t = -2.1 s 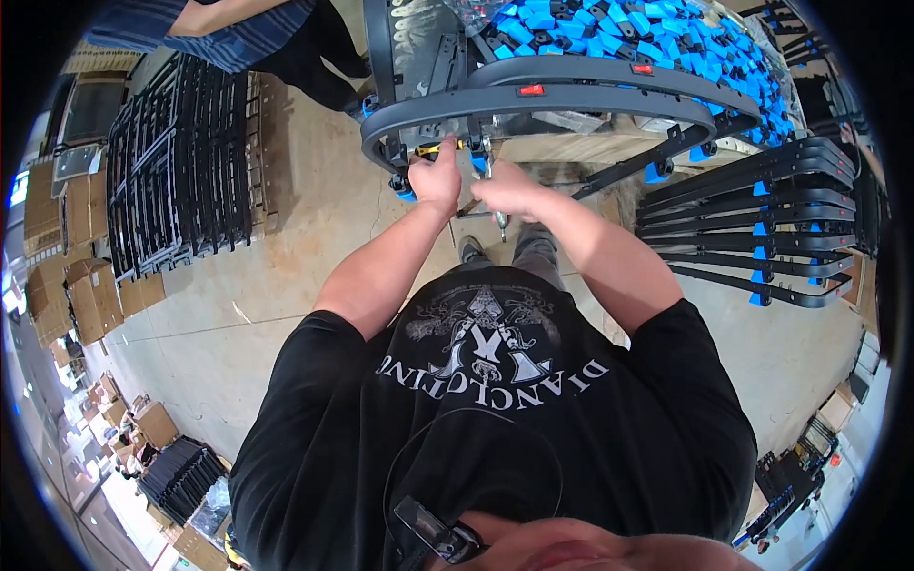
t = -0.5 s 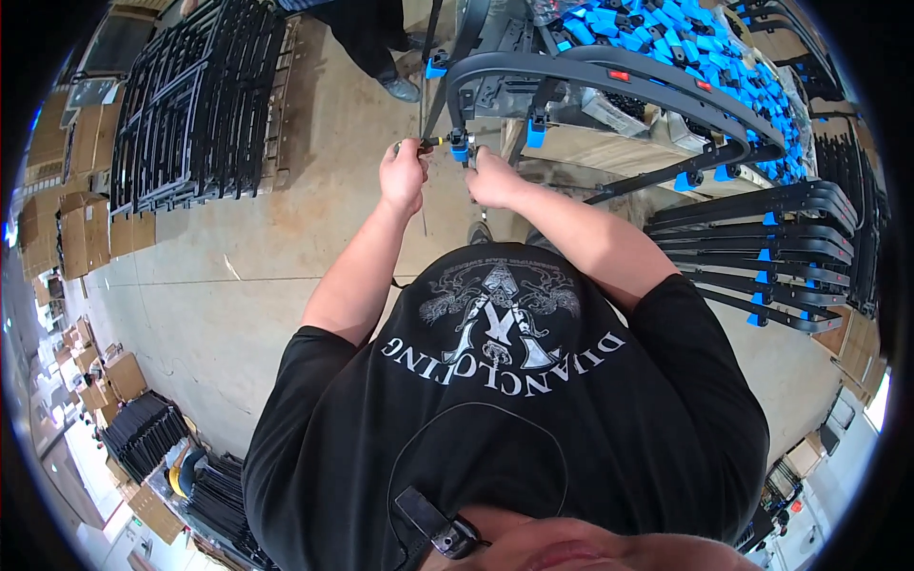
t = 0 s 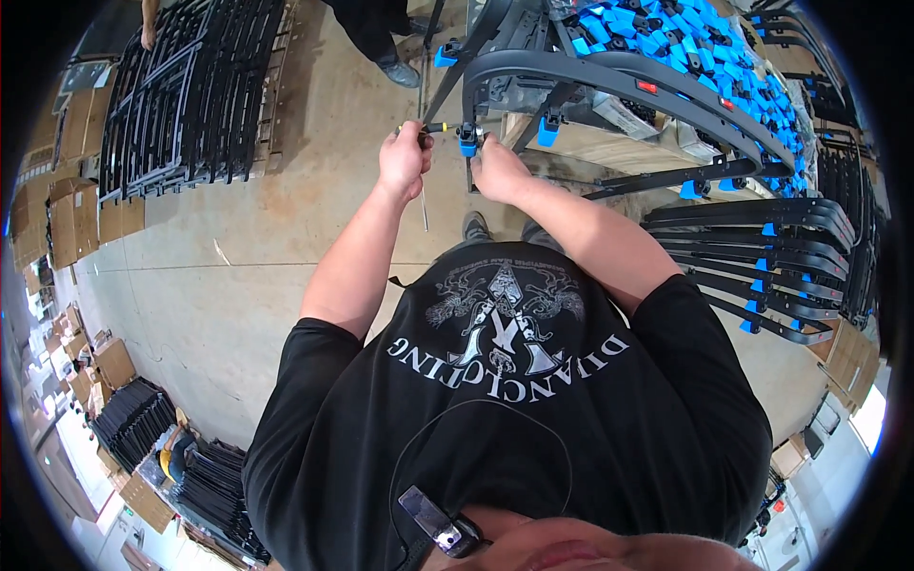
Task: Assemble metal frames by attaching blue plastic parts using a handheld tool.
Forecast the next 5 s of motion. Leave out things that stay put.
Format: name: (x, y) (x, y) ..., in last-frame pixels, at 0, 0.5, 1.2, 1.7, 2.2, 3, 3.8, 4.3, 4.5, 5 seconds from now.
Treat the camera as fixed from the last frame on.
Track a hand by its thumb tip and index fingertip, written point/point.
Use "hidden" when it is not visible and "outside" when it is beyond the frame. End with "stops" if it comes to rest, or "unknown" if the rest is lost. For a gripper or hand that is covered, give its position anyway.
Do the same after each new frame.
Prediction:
silver ratchet wrench: (478, 157) (479, 157) (479, 157) (475, 188) (460, 186) (475, 168) (464, 180) (477, 157) (471, 182) (469, 182)
left hand: (418, 125)/(424, 132) (422, 123)/(427, 133) (423, 129)/(426, 139) (434, 121)/(427, 123) (435, 121)/(437, 126) (438, 115)/(439, 122) (443, 116)/(438, 121) stops
right hand: (477, 162)/(490, 150) (477, 161)/(489, 148) (475, 161)/(488, 149) (471, 161)/(480, 154) (461, 152)/(465, 162) (463, 165)/(469, 166) (461, 171)/(467, 174) (465, 168)/(474, 172) (461, 166)/(468, 169) (455, 172)/(460, 180)

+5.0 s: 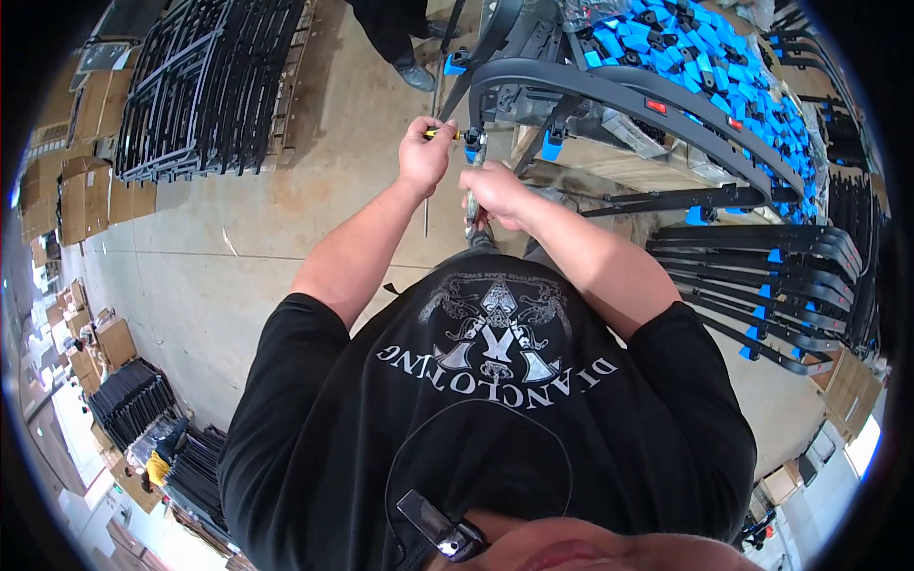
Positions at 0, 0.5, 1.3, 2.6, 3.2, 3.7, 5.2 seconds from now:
yellow and black T-handle wrench: (433, 134) (432, 132) (440, 132) (721, 253) (723, 222) (710, 212) (710, 214)
silver ratchet wrench: (473, 193) (480, 192) (516, 177) (701, 240) (672, 230) (683, 240) (688, 224)
left hand: (454, 124)/(448, 131) (453, 135)/(434, 124) (446, 144)/(441, 153) (700, 255)/(689, 243) (693, 224)/(679, 192) (704, 230)/(692, 215) (701, 224)/(697, 229)
right hand: (460, 182)/(465, 190) (461, 183)/(473, 188) (508, 182)/(516, 181) (720, 253)/(706, 242) (727, 227)/(718, 222) (720, 209)/(707, 209) (716, 212)/(700, 219)

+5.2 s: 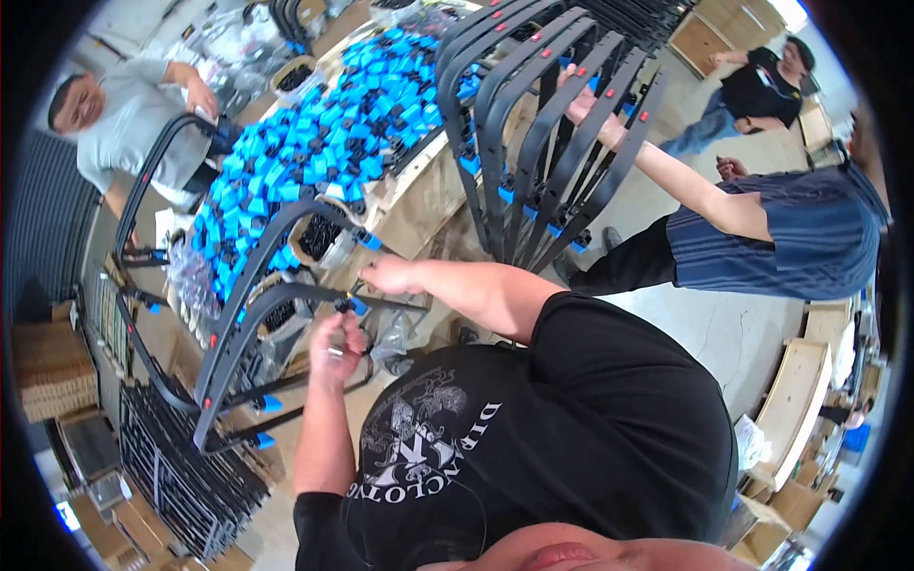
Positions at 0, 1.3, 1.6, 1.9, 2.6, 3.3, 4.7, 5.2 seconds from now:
yellow and black T-handle wrench: (364, 277) (365, 274) (365, 274) (368, 270) (361, 275) (364, 275) (379, 202) (389, 215)
silver ratchet wrench: (338, 337) (333, 329) (344, 330) (360, 320) (359, 322) (360, 321) (373, 270) (383, 265)
left hand: (347, 317)/(354, 318) (354, 314)/(358, 320) (363, 317)/(369, 324) (367, 316)/(367, 324) (366, 318)/(363, 327) (372, 318)/(355, 323) (370, 245)/(352, 242) (376, 249)/(371, 241)
right hand: (358, 273)/(371, 284) (350, 290)/(369, 282) (352, 290)/(369, 282) (352, 287)/(372, 274) (348, 288)/(369, 271) (381, 313)/(399, 297) (369, 200)/(381, 203) (380, 206)/(387, 214)

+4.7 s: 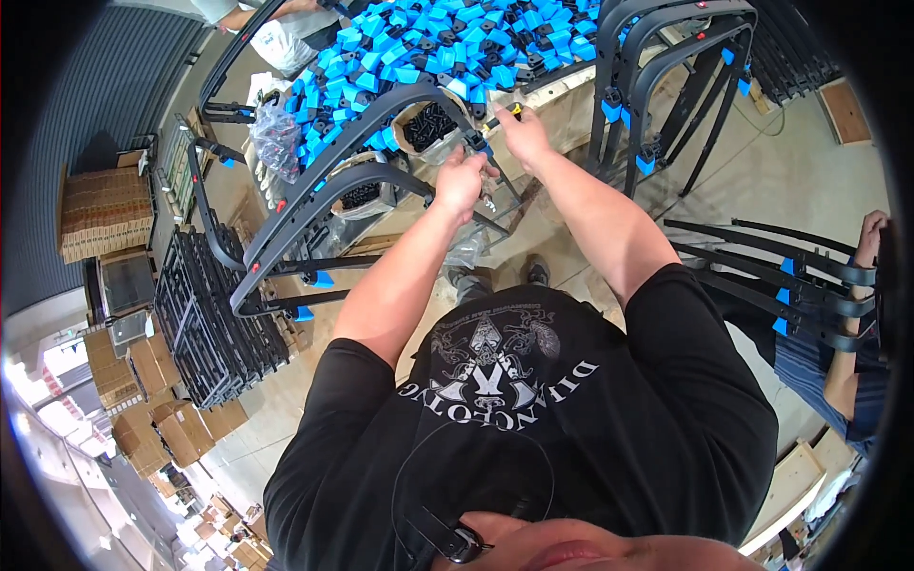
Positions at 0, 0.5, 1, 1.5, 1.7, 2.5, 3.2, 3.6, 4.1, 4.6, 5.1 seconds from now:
yellow and black T-handle wrench: (507, 114) (512, 130) (507, 121) (505, 133) (508, 123) (505, 124) (508, 123) (503, 124) stops
silver ratchet wrench: (478, 180) (492, 178) (485, 173) (476, 180) (489, 182) (493, 182) (497, 179) (458, 166) (475, 174) (473, 185) (476, 175)
left hand: (486, 154)/(466, 144) (490, 160)/(487, 150) (487, 157)/(488, 153) (493, 181)/(482, 182) (487, 170)/(488, 176) (492, 177)/(495, 180) (500, 173)/(503, 179) (482, 160)/(488, 167) (493, 186)/(493, 193) (490, 176)/(488, 191) (492, 179)/(491, 193)
right hand: (497, 108)/(508, 116) (507, 118)/(511, 129) (502, 114)/(504, 125) (496, 124)/(506, 145) (498, 126)/(508, 145) (493, 126)/(502, 148) (492, 126)/(507, 142) (492, 129)/(506, 144) (488, 130)/(501, 143) stops

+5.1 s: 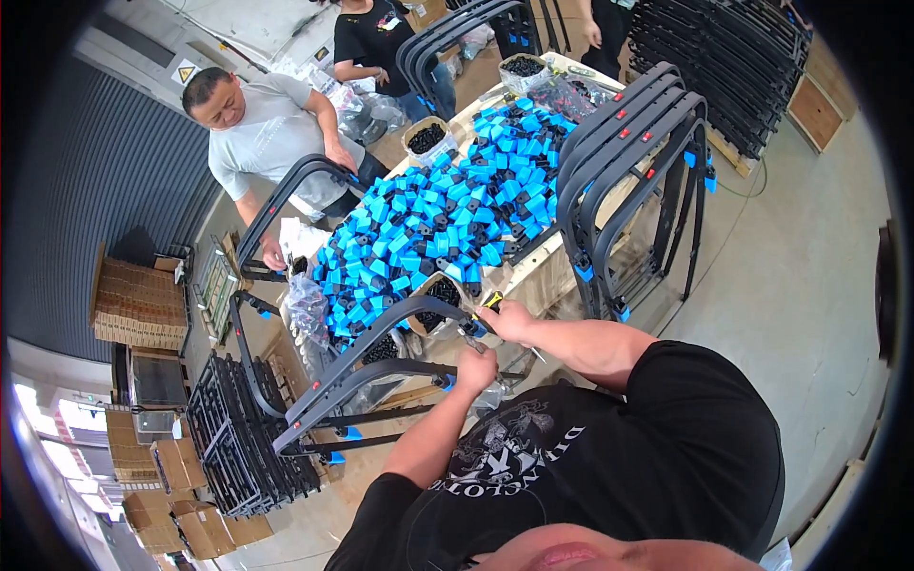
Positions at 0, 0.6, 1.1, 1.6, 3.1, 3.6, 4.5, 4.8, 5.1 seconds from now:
yellow and black T-handle wrench: (490, 303) (490, 304) (486, 306) (487, 304) (378, 360) stops
silver ratchet wrench: (476, 347) (477, 345) (479, 344) (455, 380) hidden hidden hidden hidden hidden
black metal frame with blue parts: (300, 425) (300, 425) (300, 425) (300, 425) (300, 425) (306, 420) (337, 409) (349, 391) (356, 383)
left hand: (489, 349)/(489, 361) (492, 348)/(487, 353) (494, 346)/(482, 347) (465, 399)/(460, 391) (400, 479)/(399, 473) (323, 437)/(321, 434) (343, 430)/(338, 436) (370, 437)/(361, 444) (375, 433)/(372, 439)
right hand: (479, 311)/(493, 318) (497, 339)/(507, 331) (494, 333)/(505, 347) (484, 314)/(480, 301) (400, 385)/(402, 379) (420, 348)/(431, 337) (463, 321)/(488, 314) (486, 353)/(510, 335) (500, 331)/(523, 320)

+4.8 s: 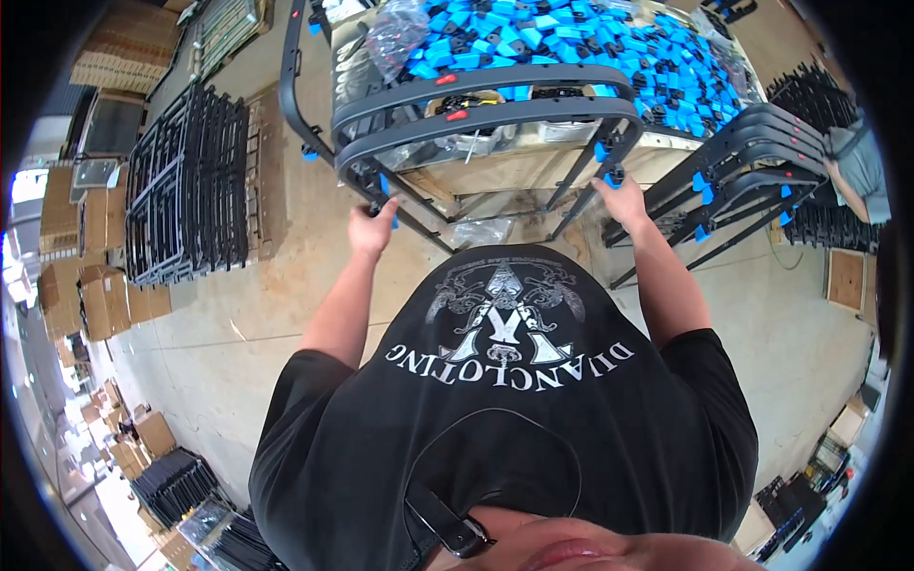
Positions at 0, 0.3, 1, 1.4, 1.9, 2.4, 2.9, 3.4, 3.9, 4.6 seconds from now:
black metal frame with blue parts: (457, 120) (457, 119) (456, 126) (467, 128) (481, 128) (481, 133) (457, 135) (466, 145) (481, 132) (488, 121)
left hand: (393, 204)/(367, 211) (397, 203)/(383, 209) (394, 216)/(389, 228) (396, 216)/(389, 222) (375, 218)/(395, 212) (377, 211)/(394, 217) (379, 206)/(383, 227) (398, 227)/(391, 237) (407, 217)/(388, 211) (406, 212)/(396, 200)
right hand: (591, 179)/(610, 180) (600, 170)/(617, 176) (610, 192)/(619, 204) (602, 184)/(614, 185) (604, 183)/(611, 187) (604, 186)/(613, 193) (606, 193)/(617, 206) (609, 196)/(618, 213) (607, 191)/(615, 200) (575, 195)/(581, 209)

